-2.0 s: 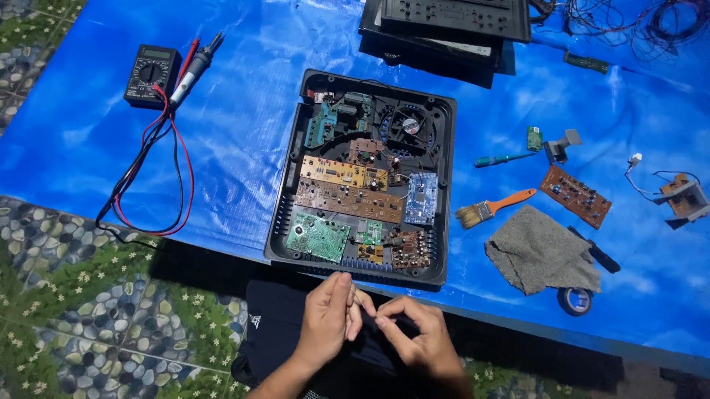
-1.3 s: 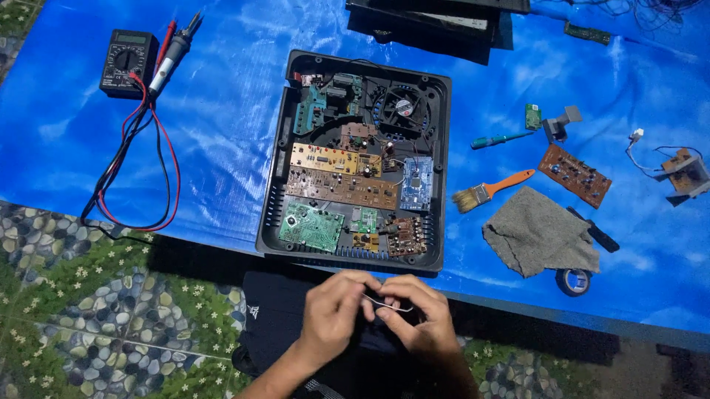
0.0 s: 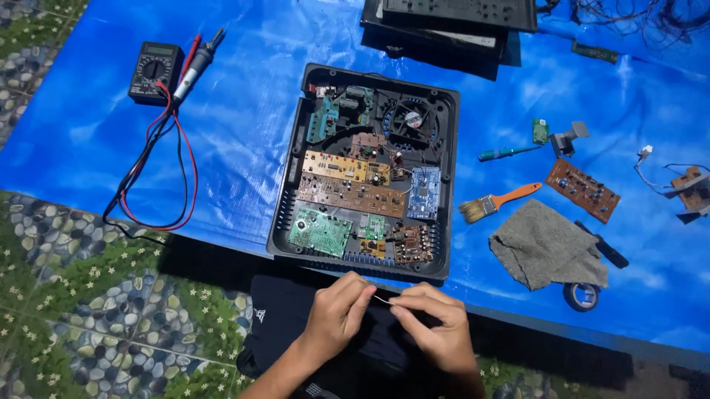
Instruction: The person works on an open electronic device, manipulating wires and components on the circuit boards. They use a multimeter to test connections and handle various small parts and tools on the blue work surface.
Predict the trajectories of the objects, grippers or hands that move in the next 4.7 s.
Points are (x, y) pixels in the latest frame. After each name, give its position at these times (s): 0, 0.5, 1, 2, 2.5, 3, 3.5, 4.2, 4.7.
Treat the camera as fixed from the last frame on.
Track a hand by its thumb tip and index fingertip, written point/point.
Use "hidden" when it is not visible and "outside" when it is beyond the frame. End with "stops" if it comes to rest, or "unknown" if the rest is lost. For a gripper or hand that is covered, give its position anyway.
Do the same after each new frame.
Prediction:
short thin white wire: (382, 299) (384, 296) (409, 295) (397, 309) (429, 291) (399, 308) (407, 315) (389, 305) (390, 304)
left hand: (371, 289)/(370, 297) (370, 292)/(364, 305) (362, 288)/(359, 310) (382, 310)/(382, 317) (371, 299)/(371, 296) (388, 317)/(390, 311) (392, 330)/(391, 329) (386, 315)/(378, 311) (378, 312)/(374, 309)
right hand: (395, 315)/(390, 304) (394, 312)/(390, 299) (424, 302)/(423, 292) (413, 313)/(409, 302) (443, 297)/(444, 289) (409, 313)/(406, 303) (418, 310)/(417, 302) (398, 310)/(397, 300) (403, 309)/(402, 299)

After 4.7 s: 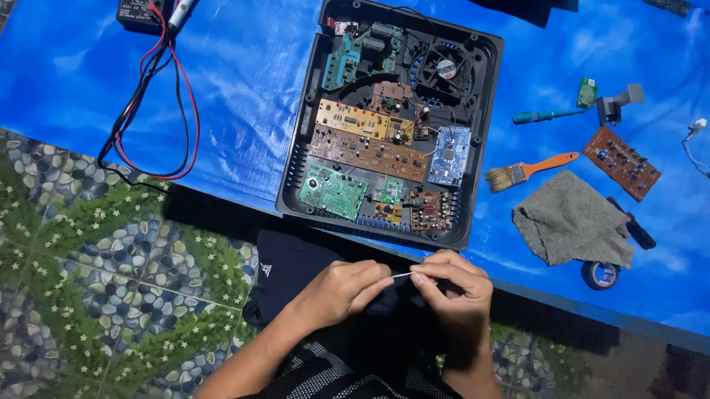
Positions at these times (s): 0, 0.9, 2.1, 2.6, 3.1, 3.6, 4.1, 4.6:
short thin white wire: (402, 275) (456, 235) (415, 217) (403, 225) (404, 228) hidden hidden hidden
left hand: (388, 284)/(385, 280) (375, 241)/(382, 216) (395, 231)/(405, 236) (388, 236)/(393, 235) (391, 241)/(395, 239) (399, 263)/(387, 276) (398, 289)/(392, 303) (388, 313)/(385, 314)
right hand: (414, 280)/(414, 270) (465, 232)/(454, 227) (439, 224)/(448, 207) (415, 224)/(421, 208) (418, 228)/(416, 230) (402, 252)/(402, 258) (409, 262)/(415, 256) (400, 271)/(402, 267)

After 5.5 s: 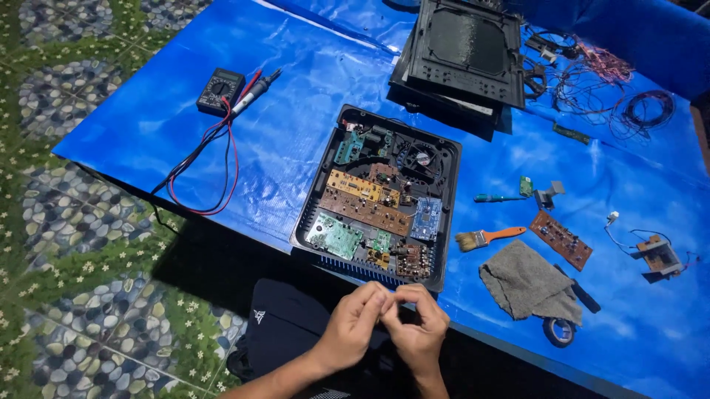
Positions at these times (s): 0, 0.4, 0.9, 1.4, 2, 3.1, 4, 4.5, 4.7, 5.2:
short thin white wire: hidden hidden (379, 258) (394, 260) (394, 251) (393, 260) (407, 254) (381, 192) (374, 181) hidden
left hand: (381, 300)/(387, 315) (357, 271)/(373, 280) (366, 266)/(370, 280) (378, 252)/(383, 277) (377, 249)/(381, 269) (383, 256)/(384, 275) (374, 272)/(373, 290) (325, 208)/(324, 208) (322, 184)/(319, 176) (349, 201)/(339, 188)
right hand: (384, 307)/(391, 300) (447, 293)/(447, 287) (397, 307)/(393, 295) (404, 272)/(404, 257) (401, 264)/(403, 250) (401, 259)/(397, 253) (427, 238)/(425, 238) (389, 193)/(387, 192) (381, 183)/(381, 181) (373, 185)/(372, 183)

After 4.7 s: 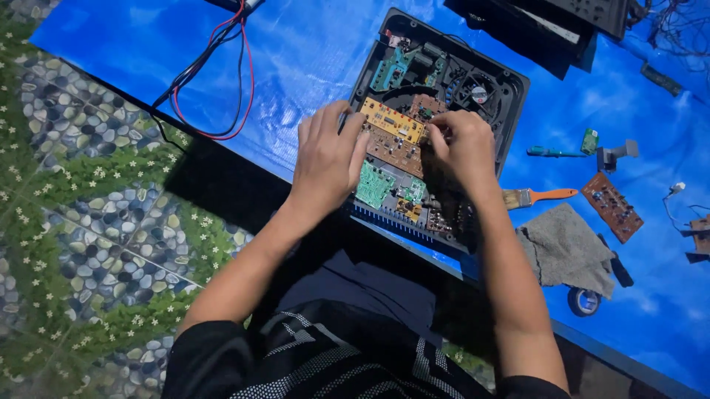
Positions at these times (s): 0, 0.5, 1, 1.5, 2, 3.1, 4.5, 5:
left hand: (366, 132)/(363, 118) (390, 146)/(378, 125) (394, 147)/(378, 125) (394, 147)/(377, 127) (395, 147)/(378, 129) (394, 148)/(378, 130) (404, 158)/(410, 150) (374, 162)/(381, 155)
right hand: (433, 127)/(433, 125) (420, 126)/(419, 123) (422, 130)/(421, 125) (420, 129)/(420, 126) (418, 126)/(419, 125) (418, 129)/(420, 128) (416, 156)/(413, 155) (438, 167)/(436, 168)

